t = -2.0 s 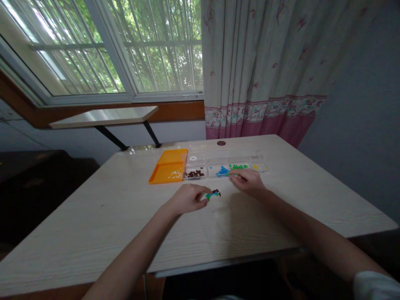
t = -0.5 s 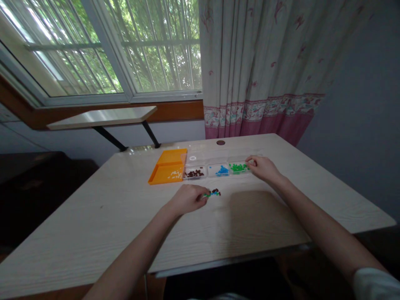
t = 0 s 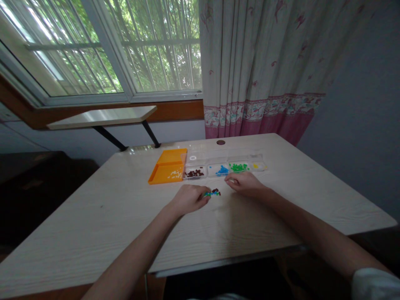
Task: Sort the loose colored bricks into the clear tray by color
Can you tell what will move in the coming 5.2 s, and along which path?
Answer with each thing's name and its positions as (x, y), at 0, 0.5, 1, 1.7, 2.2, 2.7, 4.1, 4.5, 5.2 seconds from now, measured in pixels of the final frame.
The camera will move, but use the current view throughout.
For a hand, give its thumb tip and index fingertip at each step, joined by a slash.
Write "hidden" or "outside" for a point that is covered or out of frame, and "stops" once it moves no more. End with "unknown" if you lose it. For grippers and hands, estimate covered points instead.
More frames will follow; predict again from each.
small brown brick: hidden hidden (216, 191) (216, 190) (216, 189) (214, 187) (203, 175) (188, 171) hidden
left hand: (208, 197)/(210, 192) (213, 197)/(213, 190) (212, 198)/(215, 191) (213, 193)/(215, 192) (214, 191)/(215, 191) (210, 188)/(212, 187) (200, 177)/(200, 175) (187, 173)/(187, 174) (207, 189)/(209, 190)
right hand: (229, 182)/(226, 180) (223, 192)/(217, 189) (222, 194)/(219, 192) (220, 190)/(219, 188) (219, 189)/(218, 188) (220, 189)/(218, 188) (223, 195)/(217, 195) (223, 195)/(219, 194) (221, 193)/(218, 190)

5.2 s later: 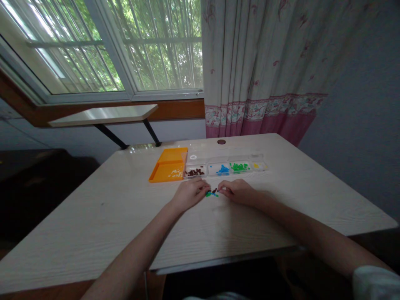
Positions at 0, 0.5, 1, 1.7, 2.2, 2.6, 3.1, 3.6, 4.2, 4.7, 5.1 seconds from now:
small blue brick: hidden hidden (216, 191) (216, 189) (224, 179) (226, 176) (227, 175) (229, 166) hidden hidden hidden
small green brick: hidden hidden hidden hidden hidden hidden hidden hidden (215, 185) (215, 186) (225, 175)
left hand: (208, 188)/(209, 189) (214, 194)/(216, 193) (214, 195)/(216, 193) (214, 193)/(215, 192) (203, 192)/(205, 192) (206, 197)/(208, 195) (210, 199)/(211, 197) (210, 200)/(212, 198) (216, 188)/(215, 190) (217, 188)/(215, 191) (215, 197)/(220, 195)
right hand: (222, 192)/(219, 190) (219, 194)/(218, 191) (220, 194)/(218, 191) (219, 192)/(218, 190) (226, 181)/(225, 180) (228, 178)/(227, 177) (228, 177)/(228, 176) (231, 168)/(231, 167) (219, 189)/(216, 185) (220, 190)/(217, 188) (227, 176)/(225, 174)

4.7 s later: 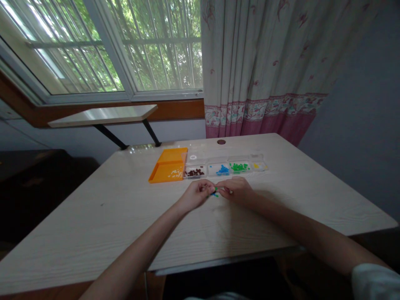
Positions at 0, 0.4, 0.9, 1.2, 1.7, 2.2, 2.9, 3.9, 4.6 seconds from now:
small green brick: (215, 186) (225, 175) (227, 173) (229, 169) (240, 163) hidden hidden hidden hidden
small green brick: hidden hidden hidden hidden hidden (214, 184) (215, 186) (228, 172) (242, 161)
left hand: (216, 189)/(215, 191) (215, 197)/(219, 195) (213, 197)/(217, 195) (214, 197)/(217, 195) (213, 194)/(215, 194) (213, 185)/(213, 185) (215, 188)/(214, 188) (209, 191)/(211, 192) (208, 187)/(210, 188)
right hand: (220, 190)/(217, 188) (227, 176)/(225, 174) (228, 174)/(227, 172) (230, 171)/(229, 168) (243, 165)/(241, 163) (220, 185)/(219, 182) (219, 189)/(217, 186) (229, 175)/(228, 173) (245, 163)/(244, 161)

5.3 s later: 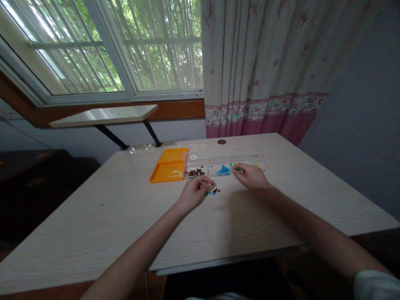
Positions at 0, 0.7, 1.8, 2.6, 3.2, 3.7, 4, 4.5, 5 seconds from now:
small brown brick: hidden (216, 186) (207, 175) (193, 171) hidden hidden hidden hidden hidden
small brown brick: hidden hidden (217, 190) (217, 189) (217, 188) (218, 188) (216, 186) (216, 186) (205, 175)
left hand: (211, 185)/(212, 185) (215, 187)/(216, 185) (204, 178)/(205, 177) (193, 172)/(192, 173) (210, 186)/(213, 188) (217, 189)/(217, 189) (215, 189)/(216, 186) (215, 188)/(217, 185) (204, 178)/(204, 175)
right hand: (235, 171)/(234, 170) (220, 188)/(219, 188) (222, 190)/(219, 189) (222, 191)/(219, 190) (221, 188)/(218, 187) (220, 189)/(218, 187) (220, 188)/(219, 186) (220, 187)/(219, 185) (221, 191)/(218, 189)

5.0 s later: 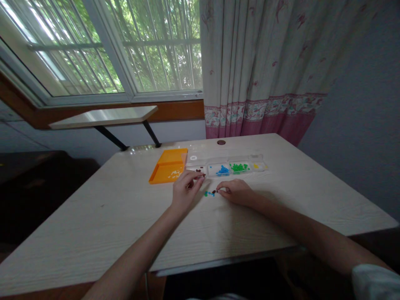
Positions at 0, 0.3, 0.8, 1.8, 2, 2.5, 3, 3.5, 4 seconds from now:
small brown brick: (204, 176) (205, 176) (192, 169) hidden hidden hidden hidden hidden hidden
small brown brick: (214, 192) (214, 192) (214, 193) (216, 188) (216, 188) (214, 187) (203, 174) (202, 174) (193, 170)
left hand: (203, 178)/(203, 176) (203, 178)/(203, 176) (192, 171)/(191, 169) (211, 189)/(213, 188) (214, 191)/(215, 190) (211, 189)/(212, 189) (200, 176)/(200, 175) (199, 177)/(200, 176) (193, 173)/(194, 173)
right hand: (221, 191)/(218, 190) (221, 192)/(216, 192) (220, 194)/(218, 193) (219, 189)/(218, 186) (218, 190)/(218, 188) (218, 191)/(216, 188) (218, 197)/(213, 193) stops

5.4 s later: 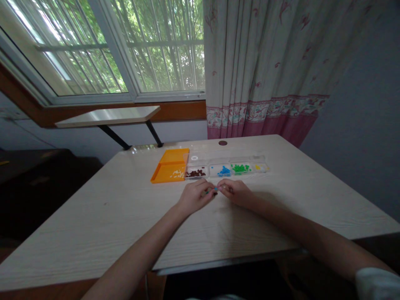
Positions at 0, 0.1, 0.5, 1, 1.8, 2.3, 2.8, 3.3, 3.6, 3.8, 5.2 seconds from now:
small blue brick: (216, 188) (216, 188) (216, 188) (225, 178) (227, 177) (229, 167) hidden hidden hidden hidden hidden
left hand: (213, 191)/(214, 191) (213, 191)/(214, 190) (214, 192)/(214, 191) (205, 189)/(206, 190) (206, 195)/(209, 194) (203, 195)/(206, 194) (207, 191)/(210, 191) (215, 191)/(216, 191) stops
right hand: (220, 189)/(218, 189) (219, 191)/(217, 188) (219, 192)/(218, 189) (227, 180)/(227, 179) (229, 178)/(228, 178) (231, 169)/(230, 168) (227, 178)/(225, 177) (218, 194)/(216, 195) (218, 194)/(217, 196) (218, 194)/(217, 196) (219, 192)/(218, 191)

